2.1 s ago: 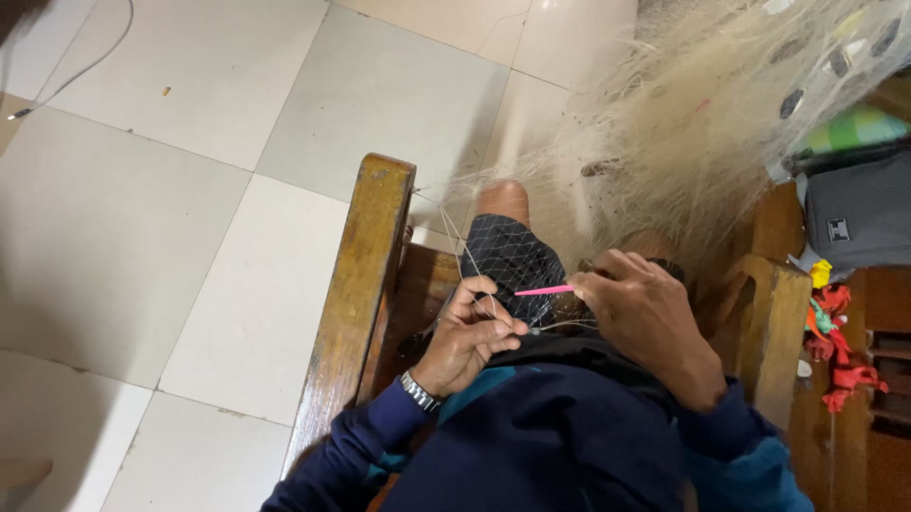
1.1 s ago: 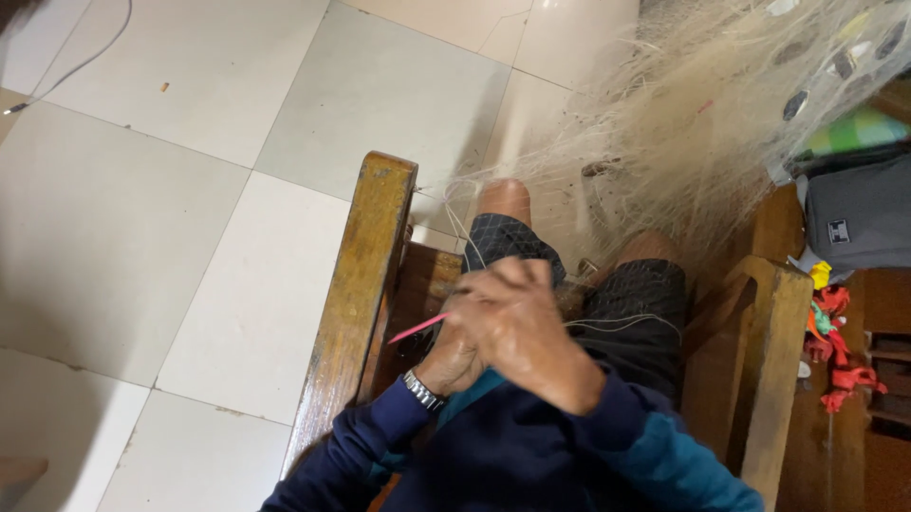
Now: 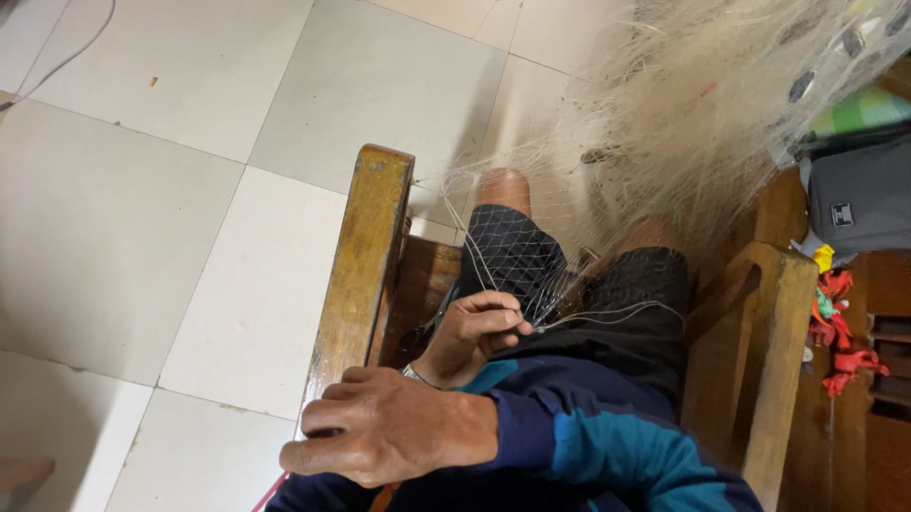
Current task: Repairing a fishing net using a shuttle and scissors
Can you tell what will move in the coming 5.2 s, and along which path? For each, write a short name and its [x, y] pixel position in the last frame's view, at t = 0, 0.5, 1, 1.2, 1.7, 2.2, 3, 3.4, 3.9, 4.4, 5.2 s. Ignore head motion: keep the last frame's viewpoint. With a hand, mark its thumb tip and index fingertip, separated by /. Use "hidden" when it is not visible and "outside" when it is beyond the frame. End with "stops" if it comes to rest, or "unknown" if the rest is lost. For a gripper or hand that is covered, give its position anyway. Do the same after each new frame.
pink netting shuttle: [273, 489] [231, 422] [451, 257] [528, 279] [541, 308] [541, 303] [484, 280] [490, 264] [543, 297] [532, 304] hidden
left hand: [518, 317]/[518, 308] [519, 313]/[522, 310] [509, 306]/[508, 306] [507, 293]/[509, 297] [507, 298]/[506, 304] [510, 297]/[512, 304] [519, 299]/[516, 307] [518, 297]/[521, 306] [516, 295]/[517, 301] [517, 294]/[519, 302] [523, 307]/[521, 317]
right hand: [300, 458]/[290, 454] [289, 403]/[265, 392] [443, 335]/[429, 334] [564, 287]/[551, 273] [577, 316]/[565, 304] [578, 317]/[564, 304] [502, 289]/[500, 281] [522, 252]/[498, 256] [582, 290]/[564, 290] [563, 292]/[554, 304] [382, 499]/[444, 478]

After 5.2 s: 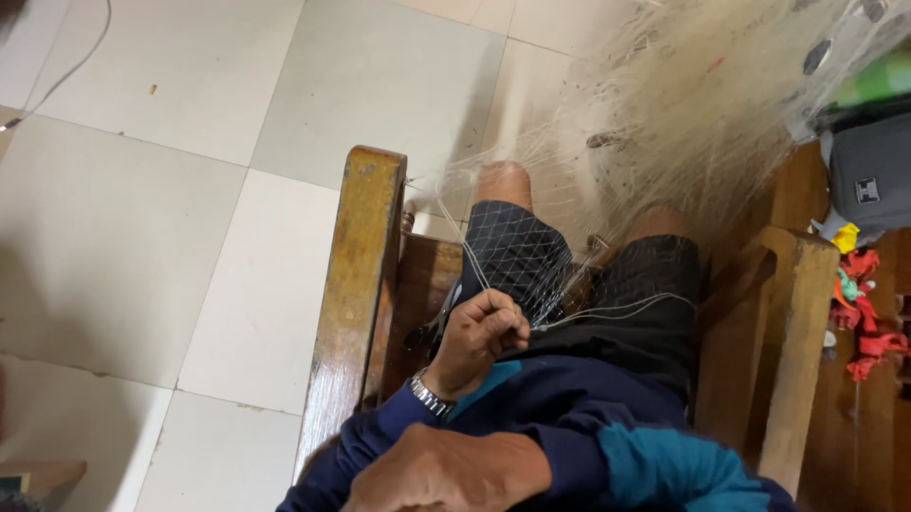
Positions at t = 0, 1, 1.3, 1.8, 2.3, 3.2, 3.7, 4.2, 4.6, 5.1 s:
pink netting shuttle: hidden [538, 299] [551, 297] [515, 306] [375, 502] outside outside outside [532, 312] [522, 313]
translucent fishing net: [686, 108] [675, 112] [681, 112] [680, 113] [683, 115] [689, 116] [685, 115] [675, 116] [658, 117] [668, 115]
left hand: [514, 313]/[513, 322] [491, 297]/[502, 318] [489, 292]/[504, 315] [490, 289]/[507, 318] [496, 292]/[510, 326] [511, 330]/[514, 319] [507, 315]/[501, 314] [498, 311]/[496, 310] [494, 309]/[494, 314] [492, 307]/[500, 304]
right hand: outside/[427, 496] [577, 288]/[563, 289] [587, 290]/[577, 296] [543, 304]/[531, 299] [408, 476]/[398, 463] [337, 509]/[311, 494] outside outside/[361, 499] [577, 305]/[558, 308] [556, 304]/[544, 306]

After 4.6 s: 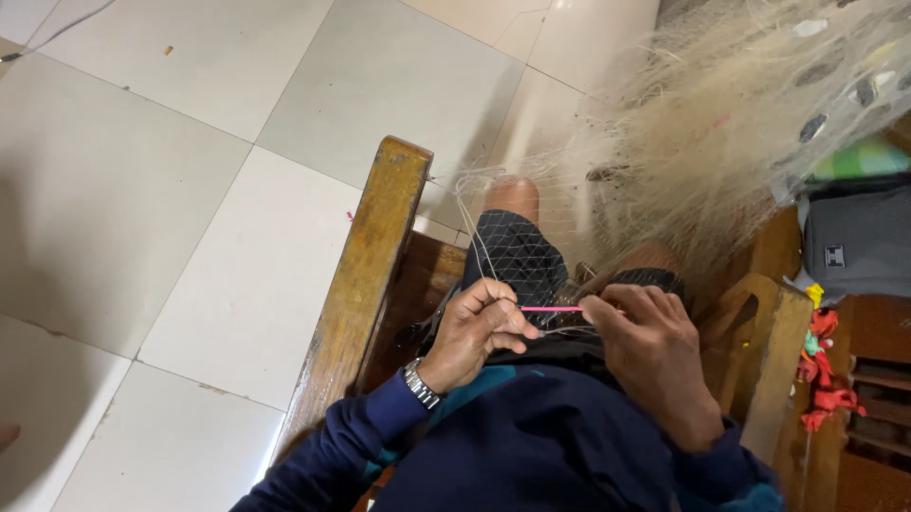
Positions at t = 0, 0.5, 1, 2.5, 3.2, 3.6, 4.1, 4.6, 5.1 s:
pink netting shuttle: [555, 309] [543, 309] [465, 323] [357, 354] [819, 127] [557, 267] [505, 276] [432, 280] [451, 297]
black-handled scissors: [421, 326] [421, 326] [421, 326] [421, 326] [421, 326] [421, 326] [421, 326] [421, 326] [416, 308]
translucent fishing net: [695, 145] [702, 145] [706, 144] [706, 143] [748, 130] [772, 176] [752, 147] stops
left hand: [513, 303]/[512, 308] [509, 302]/[516, 301] [514, 314]/[519, 297] [503, 304]/[508, 309] [520, 301]/[520, 310] [510, 272]/[515, 255] [510, 246]/[514, 227] [449, 297]/[441, 283] [449, 317]/[442, 312]
right hand: [601, 307]/[581, 308] [578, 304]/[566, 305] [498, 325]/[489, 316] [440, 361]/[409, 342] [793, 170]/[776, 177] [573, 281]/[566, 266] [539, 281]/[535, 267] [570, 290]/[562, 284] [546, 319]/[532, 313]

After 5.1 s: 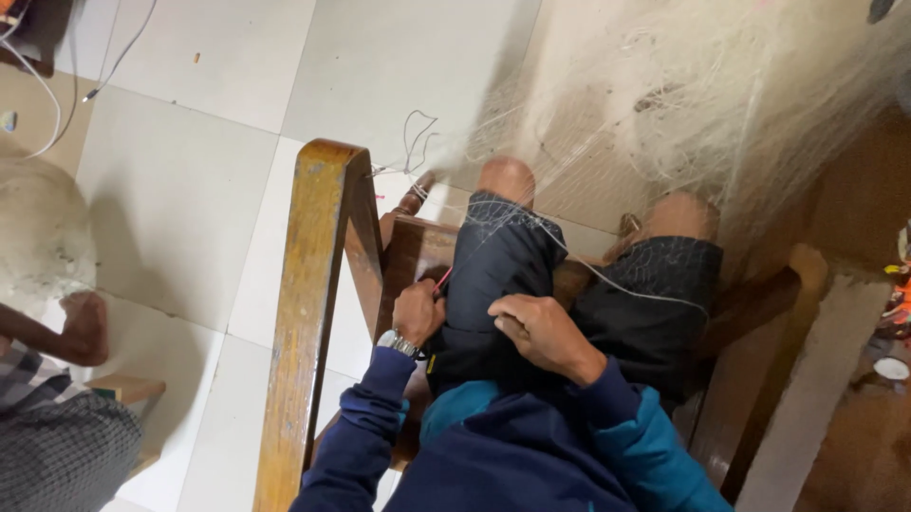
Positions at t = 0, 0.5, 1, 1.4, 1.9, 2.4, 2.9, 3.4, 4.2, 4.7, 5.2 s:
pink netting shuttle: [443, 280] [387, 268] [442, 285] [426, 296] [424, 308] [414, 301] [424, 303] [424, 303] [377, 280] [398, 298] [390, 310]
black-handled scissors: [431, 284] [427, 314] [484, 303] [563, 331] [518, 286] [538, 292] [514, 265] [517, 263] [438, 282] [410, 280] [414, 294]
left hand: [441, 301]/[434, 297] [415, 276]/[408, 284] [471, 283]/[470, 297] [450, 298]/[455, 304] [447, 321]/[453, 319] [439, 313]/[444, 311] [445, 317]/[451, 314] [445, 317]/[451, 313] [392, 286]/[402, 282] [398, 303]/[404, 298] [399, 320]/[389, 310]
right hand: [499, 318]/[484, 313] [485, 345]/[473, 335] [504, 358]/[507, 306] [563, 376]/[565, 360] [515, 325]/[518, 309] [527, 332]/[537, 321] [505, 305]/[514, 294] [506, 302]/[514, 290] [416, 315]/[426, 295] [409, 331]/[415, 316] [523, 257]/[523, 241]

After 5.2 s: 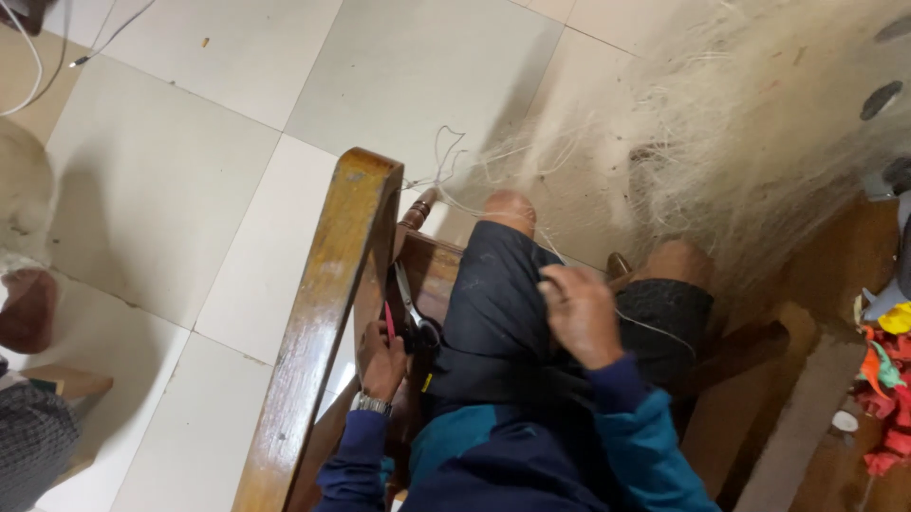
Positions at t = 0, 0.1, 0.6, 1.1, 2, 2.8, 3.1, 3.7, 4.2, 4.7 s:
pink netting shuttle: [389, 324] [397, 332] [406, 369] stops
translucent fishing net: [747, 135] [751, 128] [783, 134] [771, 120] [715, 75] [740, 73] [749, 77] [788, 70] [780, 130] [866, 139]
left hand: [397, 336]/[387, 324] [402, 343]/[393, 335] [409, 335]/[401, 336] [423, 329]/[420, 321] [452, 210]/[458, 209] [441, 221]/[445, 230] [484, 398]/[495, 396] [447, 276]/[448, 259] [456, 278]/[459, 258] [667, 270]/[694, 283]
right hand: [539, 288]/[540, 272] [583, 299]/[594, 274] [648, 398]/[644, 400] [664, 416]/[658, 416] [626, 296]/[622, 272] [478, 248]/[472, 239] [499, 240]/[492, 238] [603, 311]/[587, 308] [782, 509]/outside outside

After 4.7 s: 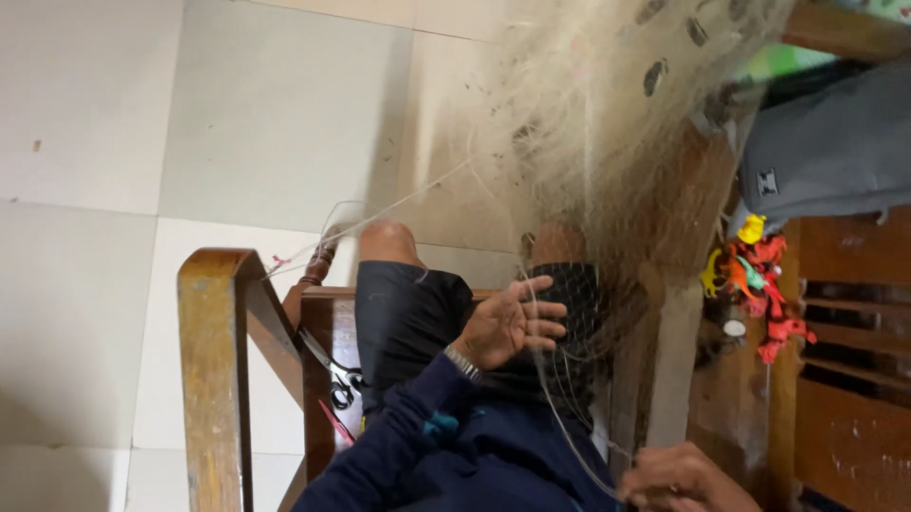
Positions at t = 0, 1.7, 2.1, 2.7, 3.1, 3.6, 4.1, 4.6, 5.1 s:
translucent fishing net: [619, 142] [479, 123] [497, 115] [523, 112] [535, 127] [536, 132] [532, 135] [535, 122] [540, 125]
left hand: [513, 287]/[545, 286] [280, 326]/[281, 318] [288, 325]/[285, 313] [405, 361]/[411, 364] [419, 356]/[418, 356] [357, 308]/[346, 303] [341, 313]/[326, 311] [415, 355]/[400, 356] [461, 364]/[457, 366]

